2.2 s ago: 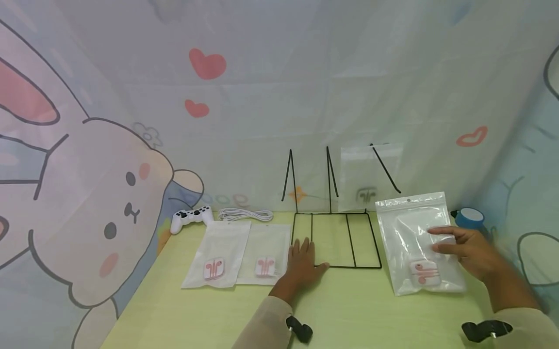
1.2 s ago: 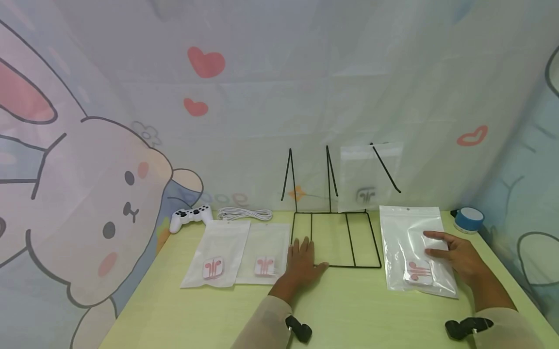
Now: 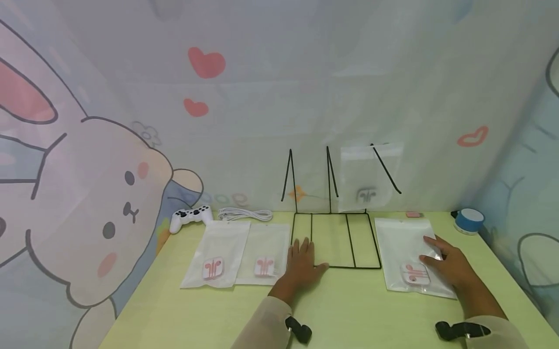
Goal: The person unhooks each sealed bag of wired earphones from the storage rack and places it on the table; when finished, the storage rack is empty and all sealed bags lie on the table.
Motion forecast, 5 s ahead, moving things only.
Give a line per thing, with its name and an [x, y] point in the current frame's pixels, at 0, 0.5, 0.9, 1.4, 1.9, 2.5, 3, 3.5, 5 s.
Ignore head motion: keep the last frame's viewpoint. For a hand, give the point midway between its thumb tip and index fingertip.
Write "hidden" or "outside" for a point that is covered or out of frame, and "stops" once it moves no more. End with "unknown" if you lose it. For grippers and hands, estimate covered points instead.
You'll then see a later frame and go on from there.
sealed bag of black earphones: [369, 178] [369, 178] [369, 178] [369, 178] [369, 178] [369, 178] [369, 178] [371, 179] [386, 192]
right hand: [413, 240] [414, 241] [417, 234] [407, 218] [400, 209] [387, 193] [382, 185] [373, 191] [389, 197]

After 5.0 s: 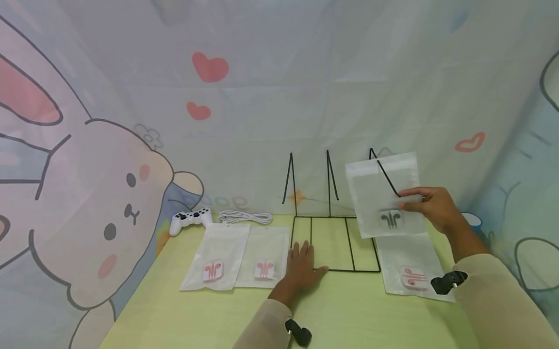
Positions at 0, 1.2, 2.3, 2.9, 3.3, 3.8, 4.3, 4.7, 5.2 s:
sealed bag of black earphones: [385, 195] [393, 205] [400, 217] [408, 223] [411, 229] [413, 233] [412, 237] [416, 244] [429, 246]
right hand: [387, 200] [396, 208] [404, 219] [414, 227] [418, 233] [421, 238] [420, 242] [421, 244] [432, 240]

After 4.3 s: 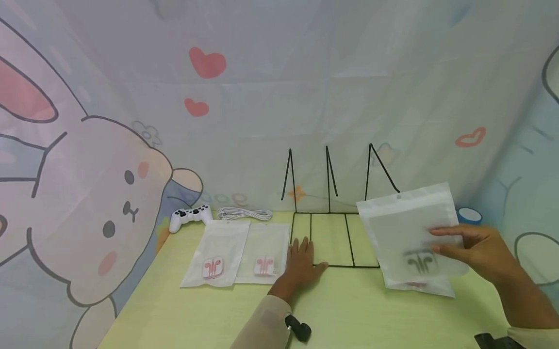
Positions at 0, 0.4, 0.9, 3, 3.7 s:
sealed bag of black earphones: [412, 234] [416, 240] [429, 242] [477, 268] hidden
right hand: [420, 239] [421, 241] [432, 236] [466, 253] unknown

